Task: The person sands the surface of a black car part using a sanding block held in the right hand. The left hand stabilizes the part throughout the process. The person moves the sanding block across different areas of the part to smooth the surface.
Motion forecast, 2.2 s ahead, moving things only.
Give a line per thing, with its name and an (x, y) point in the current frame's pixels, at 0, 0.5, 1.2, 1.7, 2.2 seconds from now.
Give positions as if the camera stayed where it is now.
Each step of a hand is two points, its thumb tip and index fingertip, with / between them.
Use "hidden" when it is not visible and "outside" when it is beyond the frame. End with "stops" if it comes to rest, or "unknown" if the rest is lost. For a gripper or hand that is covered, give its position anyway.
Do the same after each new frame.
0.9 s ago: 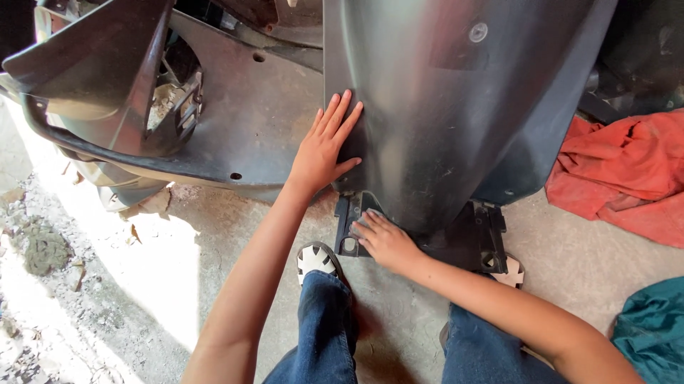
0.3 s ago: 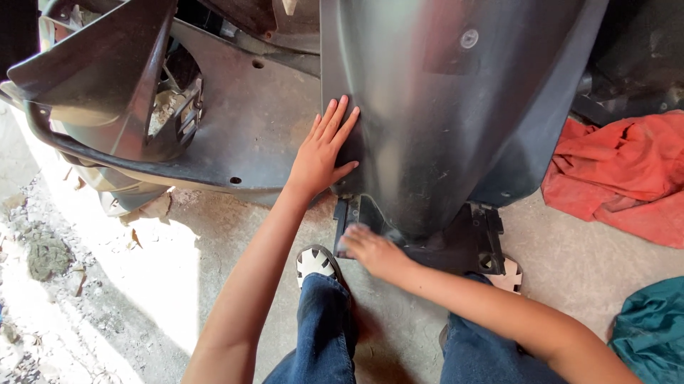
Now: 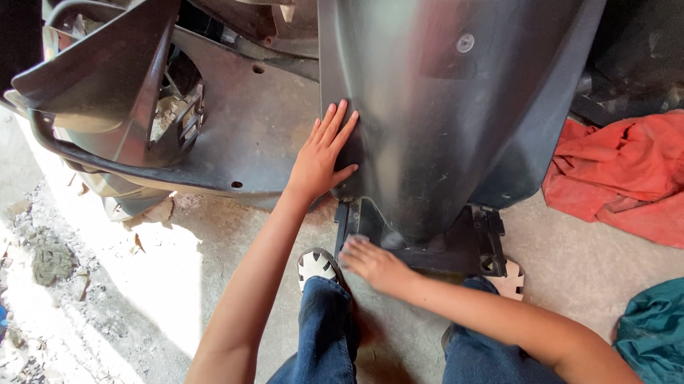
small gray sanding block: (351, 247) (351, 224) (341, 212) (343, 225) (346, 218)
right hand: (353, 263)/(340, 253) (360, 241)/(342, 229) (341, 231)/(333, 214) (343, 244)/(335, 228) (356, 236)/(350, 219)

